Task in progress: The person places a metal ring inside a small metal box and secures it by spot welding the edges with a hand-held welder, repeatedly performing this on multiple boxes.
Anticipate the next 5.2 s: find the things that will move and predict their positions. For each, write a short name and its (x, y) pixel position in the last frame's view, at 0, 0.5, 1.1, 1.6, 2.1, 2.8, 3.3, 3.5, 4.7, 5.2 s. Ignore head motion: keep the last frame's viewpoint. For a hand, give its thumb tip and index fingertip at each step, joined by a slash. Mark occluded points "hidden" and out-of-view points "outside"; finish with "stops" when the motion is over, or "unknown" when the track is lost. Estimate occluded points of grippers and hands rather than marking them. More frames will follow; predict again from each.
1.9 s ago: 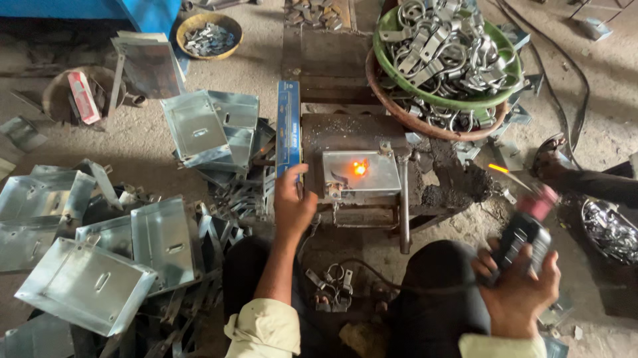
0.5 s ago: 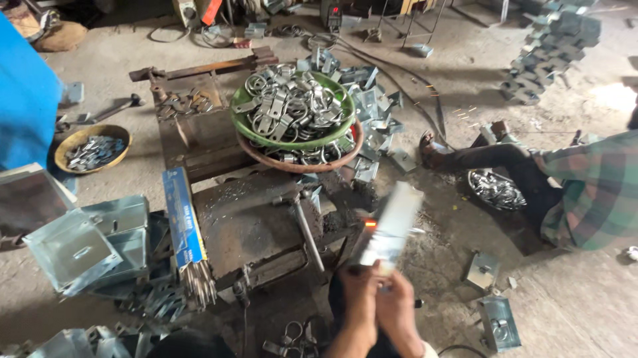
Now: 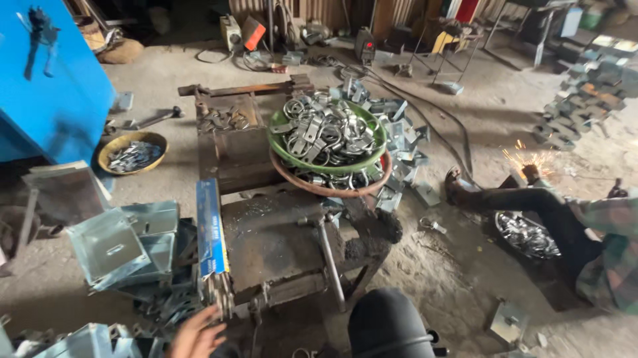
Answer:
slotted galvanized metal box: (80, 344) (80, 344) outside (119, 308) (279, 266) (264, 267) (256, 267) (256, 267) (269, 270) (266, 267)
metal-handled hammer: (329, 255) (329, 255) (329, 255) (329, 255) (329, 255) (329, 255) (329, 255) (329, 255) (329, 255) (310, 239)
metal ring with tab: hidden hidden hidden hidden hidden (333, 153) (258, 270) (247, 279) (266, 271) (272, 274)
left hand: (217, 321)/(219, 295) outside/(149, 345) outside (24, 340)/(37, 331) (286, 309)/(294, 305) (275, 284)/(273, 276) (247, 271)/(248, 265) (225, 268)/(229, 266) (274, 296)/(279, 286) (278, 309)/(282, 289)
right hand: (525, 314)/(522, 310) (417, 253)/(410, 246) (275, 283)/(266, 282) (281, 283)/(274, 282) (321, 228)/(322, 215) (329, 156)/(329, 148) (263, 274)/(261, 257) (264, 288)/(261, 278) (294, 251)/(294, 245) (311, 263)/(312, 260)

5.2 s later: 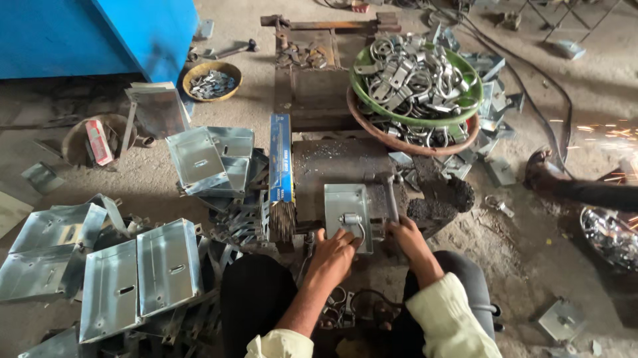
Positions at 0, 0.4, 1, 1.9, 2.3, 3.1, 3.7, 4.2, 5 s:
slotted galvanized metal box: (348, 217) (351, 210) (349, 215) (352, 219) (348, 215) (354, 198) (328, 183) (327, 183) (352, 193)
metal-handled hammer: (392, 203) (395, 274) (370, 232) (409, 209) (405, 234) (393, 219) (385, 218) (377, 199) (389, 193)
left hand: (351, 257)/(359, 241) (364, 255)/(361, 237) (362, 254)/(361, 231) (362, 260)/(360, 235) (360, 256)/(359, 235) (350, 186)/(341, 194) (333, 144)/(322, 157) (334, 145)/(321, 159) (334, 208)/(330, 212)
right hand: (387, 226)/(388, 223) (393, 287)/(398, 262) (396, 252)/(399, 224) (413, 232)/(419, 205) (399, 261)/(401, 233) (390, 242)/(399, 219) (381, 252)/(391, 228) (381, 225)/(383, 203) (535, 323)/(532, 319)

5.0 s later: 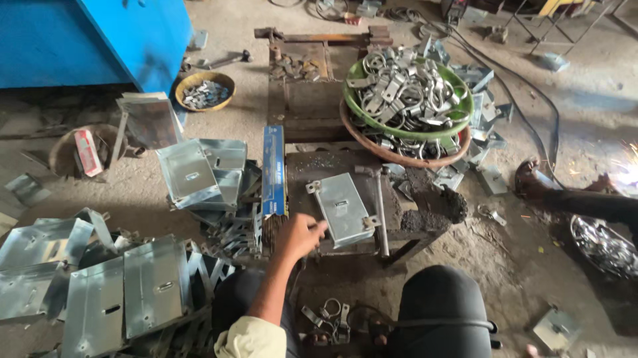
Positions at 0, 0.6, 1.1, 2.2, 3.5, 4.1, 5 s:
slotted galvanized metal box: (343, 209) (333, 206) stops
red and black welding electrode holder: (493, 334) (497, 324) (430, 212) (362, 220) (360, 221) (357, 224) (497, 279)
left hand: (326, 223)/(321, 228) (329, 193)/(332, 189) (327, 191)/(325, 181) (325, 190)/(327, 188) (322, 195)/(327, 187) (324, 193)/(331, 187) (325, 190)/(325, 187)
right hand: (527, 338)/(524, 334) (500, 308)/(505, 302) (431, 230)/(435, 214) (342, 247)/(371, 222) (342, 247)/(369, 220) (339, 251)/(368, 223) (524, 287)/(504, 260)

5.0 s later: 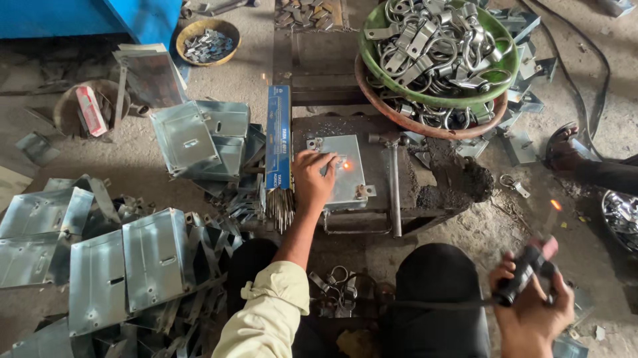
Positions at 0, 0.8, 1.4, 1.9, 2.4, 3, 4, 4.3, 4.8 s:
slotted galvanized metal box: (341, 171) (343, 178) (324, 184) (352, 218) (335, 185) (348, 171) stops
red and black welding electrode holder: (525, 271) (505, 332) (505, 332) (505, 332) (505, 332) (494, 303) (379, 200) stops
metal ring with tab: hidden hidden (332, 175) (357, 207) hidden hidden hidden hidden hidden
left hand: (333, 159)/(333, 155) (370, 207)/(315, 193) (284, 205)/(320, 201) (298, 239)/(359, 235) (317, 213)/(333, 215) (308, 190)/(289, 154) (310, 193)/(305, 183) (304, 196)/(302, 183) (301, 194)/(297, 182)
right hand: (557, 280)/(535, 246) (431, 263)/(428, 254) (394, 264)/(395, 252) (372, 199)/(398, 151) (556, 334)/(565, 322) (487, 300)/(469, 300) (355, 227)/(391, 203) stops

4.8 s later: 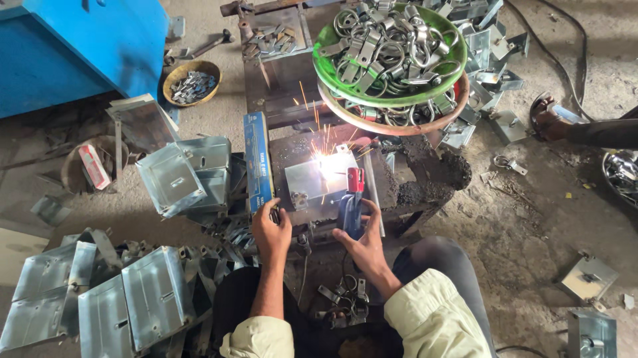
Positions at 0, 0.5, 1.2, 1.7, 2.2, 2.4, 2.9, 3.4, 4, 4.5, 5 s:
red and black welding electrode holder: (351, 202) (353, 200) (349, 197) (337, 199) (311, 207) (310, 208) (311, 208) (311, 210) (313, 209) (314, 209) (441, 193)
left hand: (282, 210)/(277, 200) (283, 210)/(277, 200) (284, 212)/(284, 203) (277, 209)/(274, 199) (257, 206)/(251, 198) (255, 206)/(249, 198) (254, 208)/(247, 200) (254, 208)/(246, 199) (253, 206)/(247, 198) (251, 208)/(244, 200) (281, 211)/(265, 185)
right hand: (335, 231)/(364, 200) (340, 229)/(365, 197) (338, 227)/(361, 194) (342, 234)/(347, 199) (336, 235)/(323, 214) (336, 234)/(324, 214) (337, 233)/(325, 211) (336, 233)/(325, 213) (339, 234)/(327, 212) (340, 233)/(328, 212) (471, 212)/(444, 191)

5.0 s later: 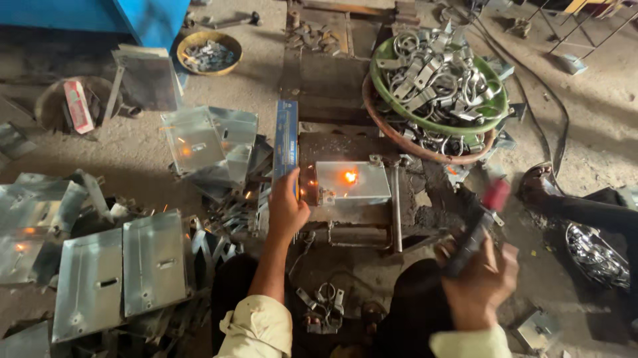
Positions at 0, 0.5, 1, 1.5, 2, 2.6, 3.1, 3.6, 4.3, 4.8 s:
slotted galvanized metal box: (352, 183) (355, 183) (385, 202) (550, 325) hidden hidden hidden hidden hidden hidden
slotted galvanized metal box: (155, 262) (155, 262) (155, 262) (155, 262) (155, 262) (153, 229) (273, 177) (350, 166) (360, 209) (366, 221)
red and black welding electrode holder: (478, 227) (484, 324) (486, 319) (488, 312) (488, 312) (488, 312) (488, 312) (488, 312) hidden hidden
metal ring with tab: hidden hidden hidden hidden hidden hidden hidden hidden (473, 107) (440, 167)
left hand: (300, 200)/(294, 170) (328, 208)/(313, 158) (364, 220)/(362, 229) (451, 327)/(450, 297) (247, 265)/(243, 245) (194, 238)/(184, 240) (264, 201)/(265, 188) (341, 208)/(343, 187) (364, 254)/(357, 253) (375, 220)/(365, 191)
right hand: (499, 251)/(473, 226) (491, 321)/(464, 320) (448, 300)/(452, 285) (602, 322)/(608, 318) unknown

